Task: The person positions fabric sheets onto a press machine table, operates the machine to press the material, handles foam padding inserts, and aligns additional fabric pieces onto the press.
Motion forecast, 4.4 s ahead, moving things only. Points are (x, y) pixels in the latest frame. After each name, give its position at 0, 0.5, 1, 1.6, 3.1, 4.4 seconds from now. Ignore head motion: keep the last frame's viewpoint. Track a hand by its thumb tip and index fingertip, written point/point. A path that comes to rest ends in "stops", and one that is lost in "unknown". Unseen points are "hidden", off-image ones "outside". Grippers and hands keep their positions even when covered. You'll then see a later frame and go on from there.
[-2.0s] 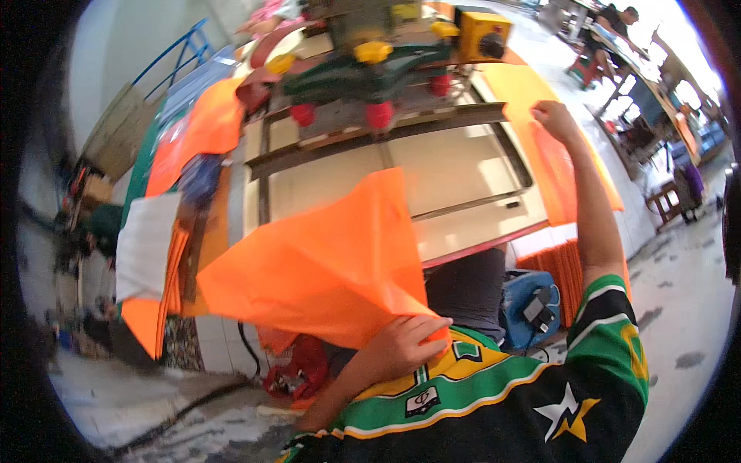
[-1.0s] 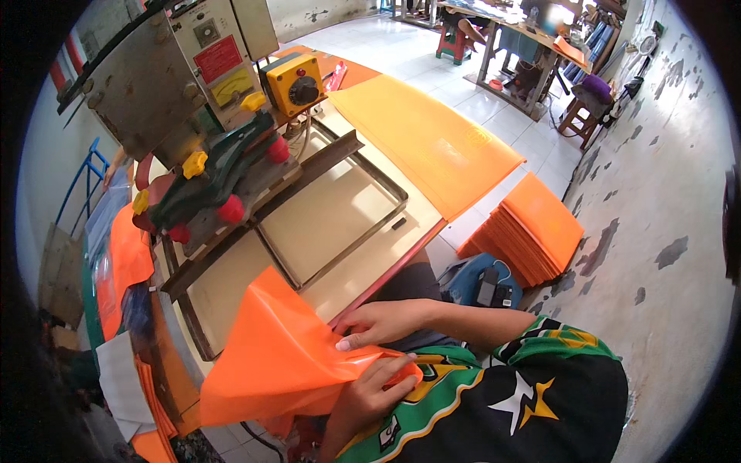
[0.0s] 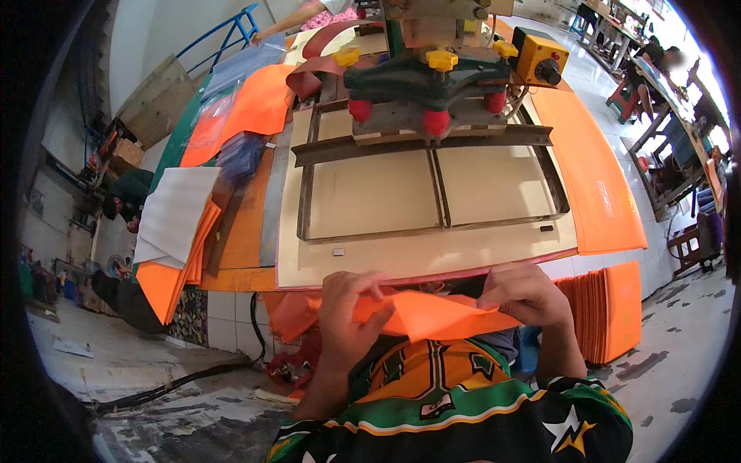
orange vinyl fabric sheet: (417, 316) (443, 307) (494, 299) (486, 283) (465, 275) (436, 266)
left hand: (397, 303)/(375, 279) (421, 313)/(414, 306) (356, 312)/(355, 302) (282, 283)/(276, 286) (304, 261)/(296, 271) (296, 237)/(289, 241)
right hand: (491, 308)/(480, 307) (481, 318)/(475, 290) (620, 273)/(608, 267) (628, 241)/(627, 238) (569, 234)/(575, 244) (565, 207)/(567, 211)

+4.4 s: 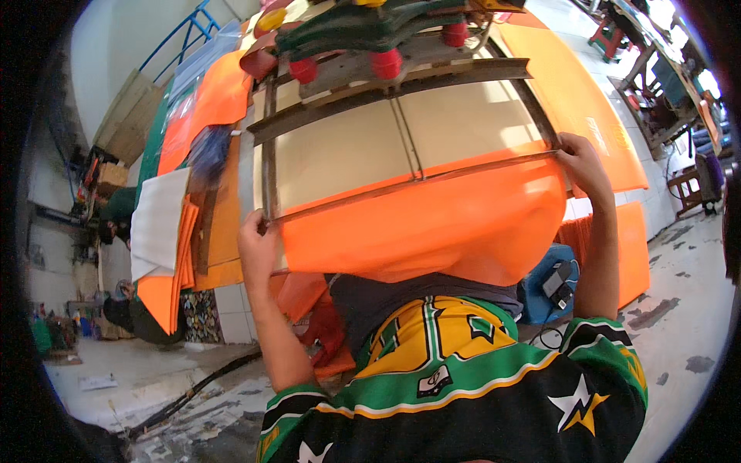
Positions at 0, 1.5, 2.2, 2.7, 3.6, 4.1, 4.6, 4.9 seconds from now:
orange vinyl fabric sheet: (423, 226) (389, 155) (381, 143) (378, 146) (391, 140) (400, 150) (405, 142) (407, 139)
left hand: (275, 218)/(269, 224) (260, 116)/(258, 113) (259, 109)/(260, 105) (254, 110)/(255, 106) (256, 107)/(258, 103) (268, 99)/(269, 93) (271, 94)/(272, 89) (276, 93)/(275, 85)
right hand: (558, 149)/(561, 153) (492, 53)/(498, 56) (485, 47)/(485, 45) (484, 47)/(484, 44) (485, 45)/(489, 44) (501, 51)/(500, 48) stops

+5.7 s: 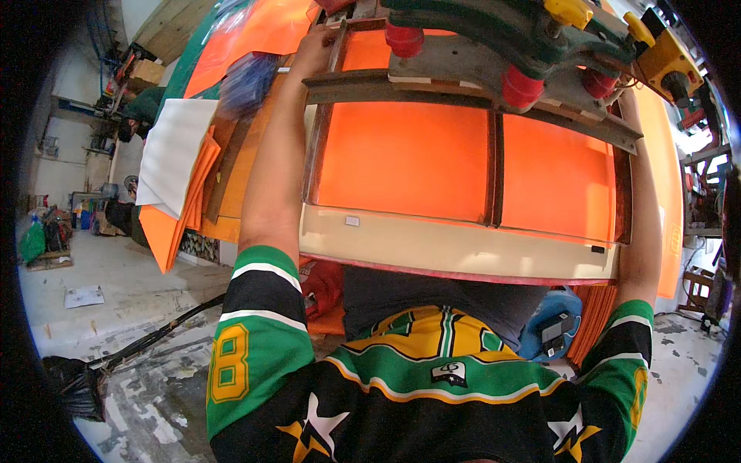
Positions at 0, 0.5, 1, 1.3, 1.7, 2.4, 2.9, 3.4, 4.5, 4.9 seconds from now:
left hand: (341, 36)/(343, 29) (337, 37)/(344, 25) (323, 42)/(324, 34) (321, 43)/(324, 37) (319, 43)/(323, 35) (326, 41)/(330, 33) (324, 42)/(329, 35) (319, 43)/(325, 31) (340, 44)/(345, 27) (343, 42)/(347, 25)
right hand: (604, 85)/(604, 76) (605, 85)/(606, 76) (595, 79)/(595, 68) (593, 76)/(594, 69) (592, 76)/(594, 69) (594, 79)/(596, 71) (592, 77)/(593, 70) (595, 78)/(595, 72) (604, 85)/(602, 75) (606, 89)/(607, 82)

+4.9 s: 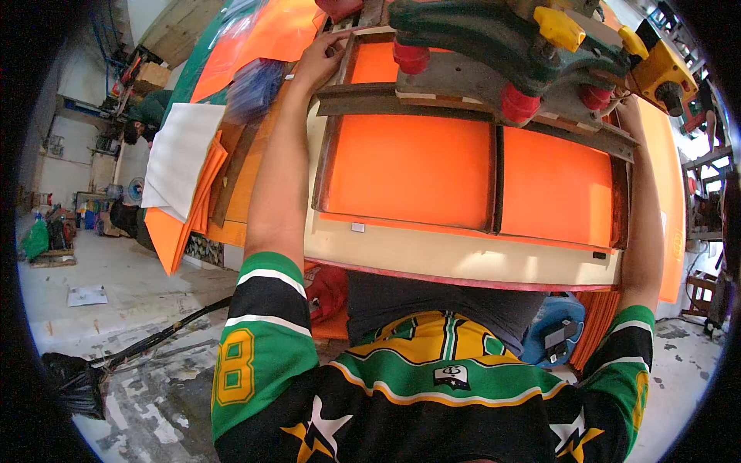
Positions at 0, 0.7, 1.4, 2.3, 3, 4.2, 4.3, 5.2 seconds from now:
orange vinyl fabric sheet: (477, 139) (486, 140) (492, 137) (489, 143) (481, 138) stops
left hand: (345, 49)/(350, 32) (340, 48)/(344, 33) (330, 52)/(333, 44) (310, 55)/(314, 43) (322, 55)/(330, 43) (325, 54)/(332, 42) (329, 55)/(333, 46) (324, 48)/(331, 31)
right hand: (607, 93)/(608, 86) (608, 91)/(607, 77) (595, 81)/(594, 70) (595, 84)/(595, 75) (594, 84)/(595, 76) (596, 87)/(600, 83) (597, 88)/(600, 84) (634, 89)/(630, 84)

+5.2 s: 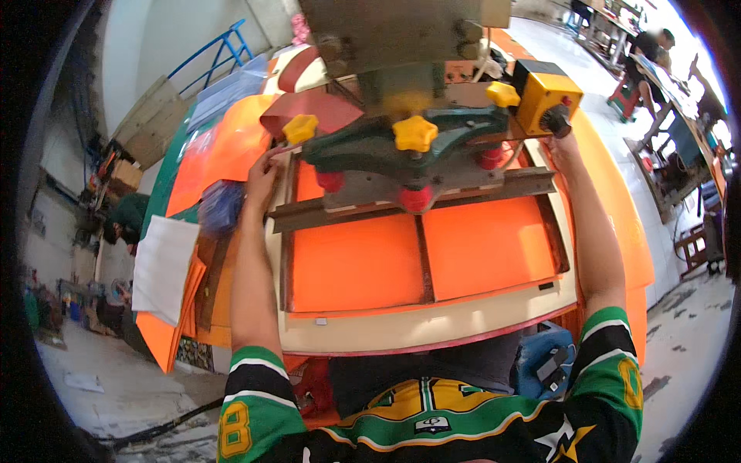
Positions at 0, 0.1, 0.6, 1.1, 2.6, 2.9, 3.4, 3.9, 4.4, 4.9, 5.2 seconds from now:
left hand: (275, 165)/(279, 148) (281, 165)/(284, 149) (278, 167)/(283, 151) (277, 170)/(278, 155) (261, 163)/(262, 152) (257, 163)/(257, 154) (244, 171)/(244, 163) (219, 196)/(217, 185) (243, 259)/(237, 242) (275, 280)/(274, 261) (278, 285)/(278, 260)
right hand: (548, 119)/(544, 116) (550, 119)/(547, 118) (547, 126)/(544, 122) (541, 122)/(534, 115) (533, 113)/(528, 111) (530, 111)/(525, 110) (520, 116)/(516, 112) (512, 112)/(506, 109) (541, 116)/(537, 117) stops

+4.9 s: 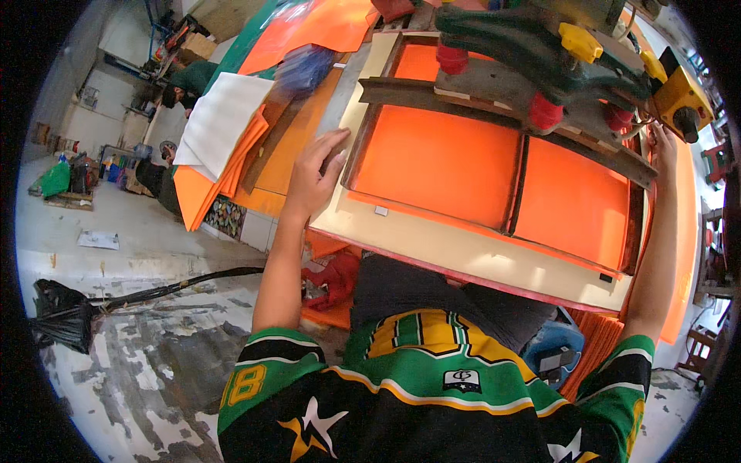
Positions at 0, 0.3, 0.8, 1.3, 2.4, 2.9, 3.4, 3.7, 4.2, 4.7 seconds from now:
orange vinyl fabric sheet: (507, 145) (507, 145) (507, 140) (506, 143) (506, 144) (500, 137) (490, 131) (497, 134) (499, 141) (499, 141)
left hand: (340, 155)/(345, 133) (342, 160)/(350, 134) (360, 163)/(371, 137) (361, 164)/(368, 138) (331, 149)/(333, 120) (318, 145)/(319, 119) (310, 146)/(310, 126) (315, 149)/(315, 129) (307, 151)/(317, 126) (349, 151)/(350, 126)
right hand: (655, 120)/(650, 118) (654, 121)/(650, 113) (653, 119)/(648, 111) (654, 119)/(650, 111) (640, 107)/(636, 100) (639, 104)/(636, 99) (638, 102)/(634, 95) (638, 101)/(634, 98) stops

